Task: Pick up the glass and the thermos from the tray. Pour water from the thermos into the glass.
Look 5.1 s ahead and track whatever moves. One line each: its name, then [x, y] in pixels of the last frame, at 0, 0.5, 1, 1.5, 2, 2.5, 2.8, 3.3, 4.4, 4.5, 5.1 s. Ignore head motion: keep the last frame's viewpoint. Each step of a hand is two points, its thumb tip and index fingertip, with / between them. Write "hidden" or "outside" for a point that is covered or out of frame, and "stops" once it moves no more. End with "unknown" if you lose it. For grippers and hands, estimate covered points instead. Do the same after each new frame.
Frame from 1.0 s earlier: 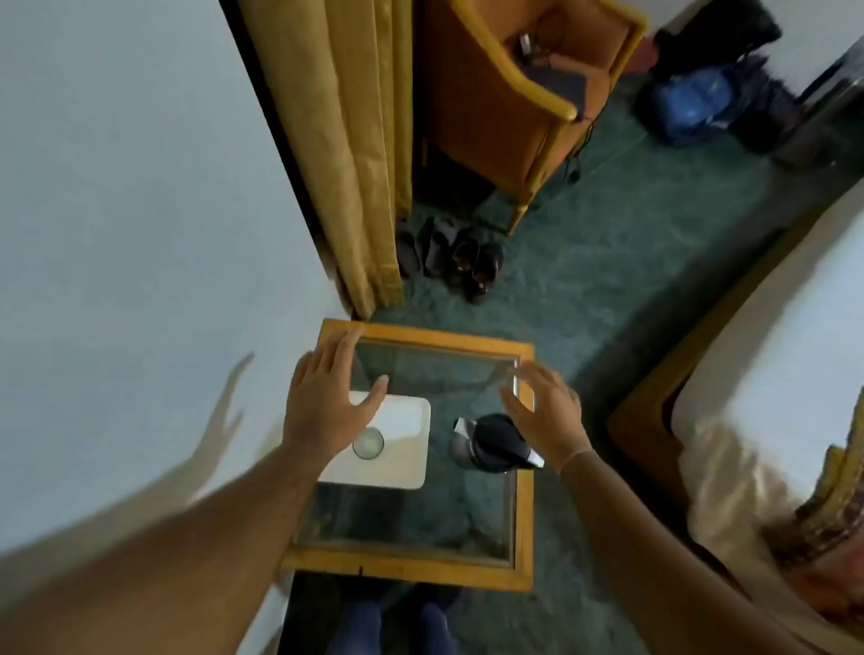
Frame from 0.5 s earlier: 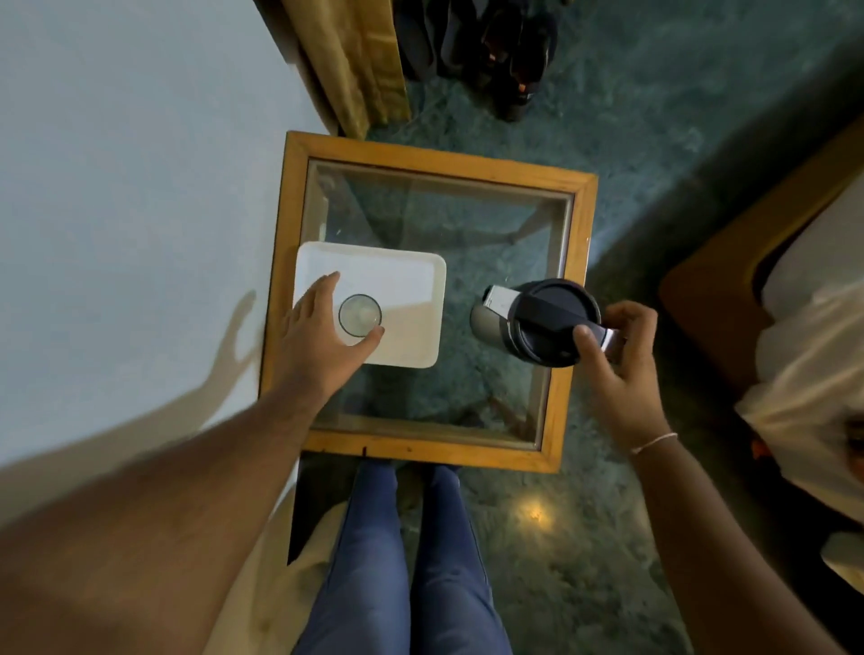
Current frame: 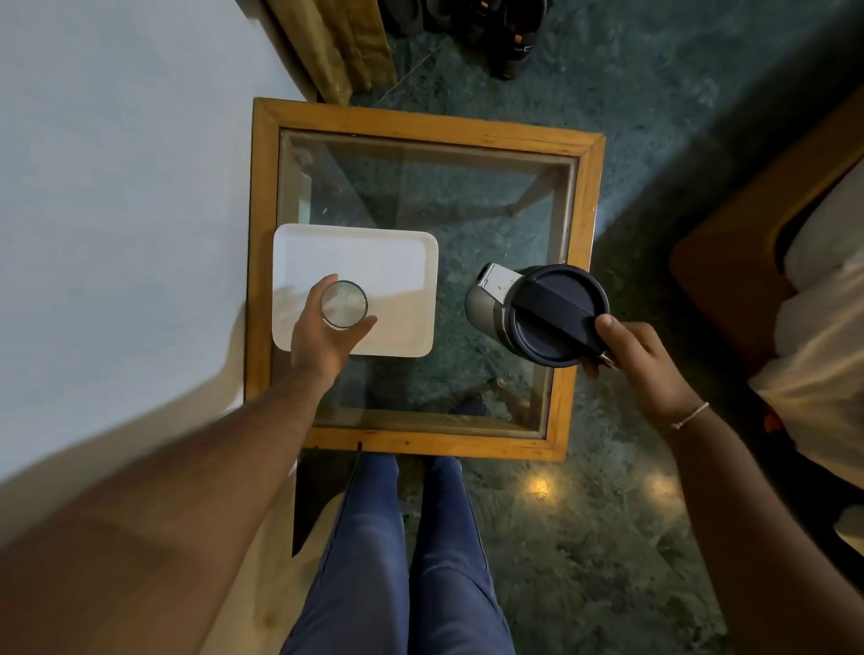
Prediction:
clear drinking glass: [344, 305] [347, 301] [187, 78] hidden hidden hidden hidden hidden hidden hidden hidden
steel thermos with black lid: [540, 315] [527, 271] hidden hidden hidden hidden hidden hidden hidden hidden hidden
left hand: [375, 312]/[337, 279] [380, 314]/[341, 272] [339, 97]/outside unknown
right hand: [601, 313]/[582, 368] [591, 272]/[563, 305] unknown

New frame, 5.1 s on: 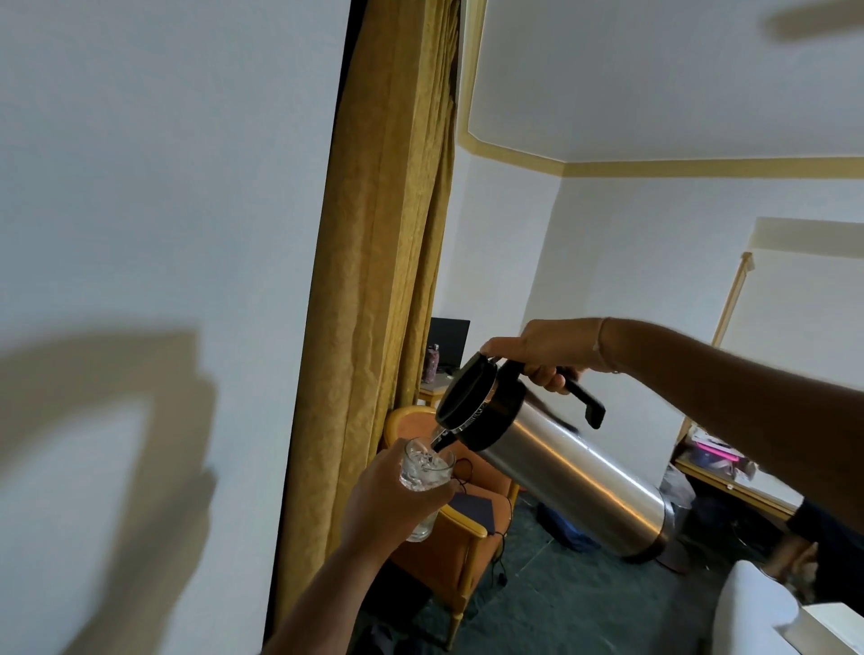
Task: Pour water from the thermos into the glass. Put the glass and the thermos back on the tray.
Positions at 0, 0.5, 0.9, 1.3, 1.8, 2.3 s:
clear drinking glass: [424, 486] [416, 539] outside outside outside outside
steel thermos with black lid: [555, 461] [519, 537] outside outside outside outside
left hand: [458, 484]/[431, 456] [449, 544]/[418, 512] outside outside outside outside
right hand: [483, 350]/[530, 381] [572, 419]/[580, 482] outside outside outside outside

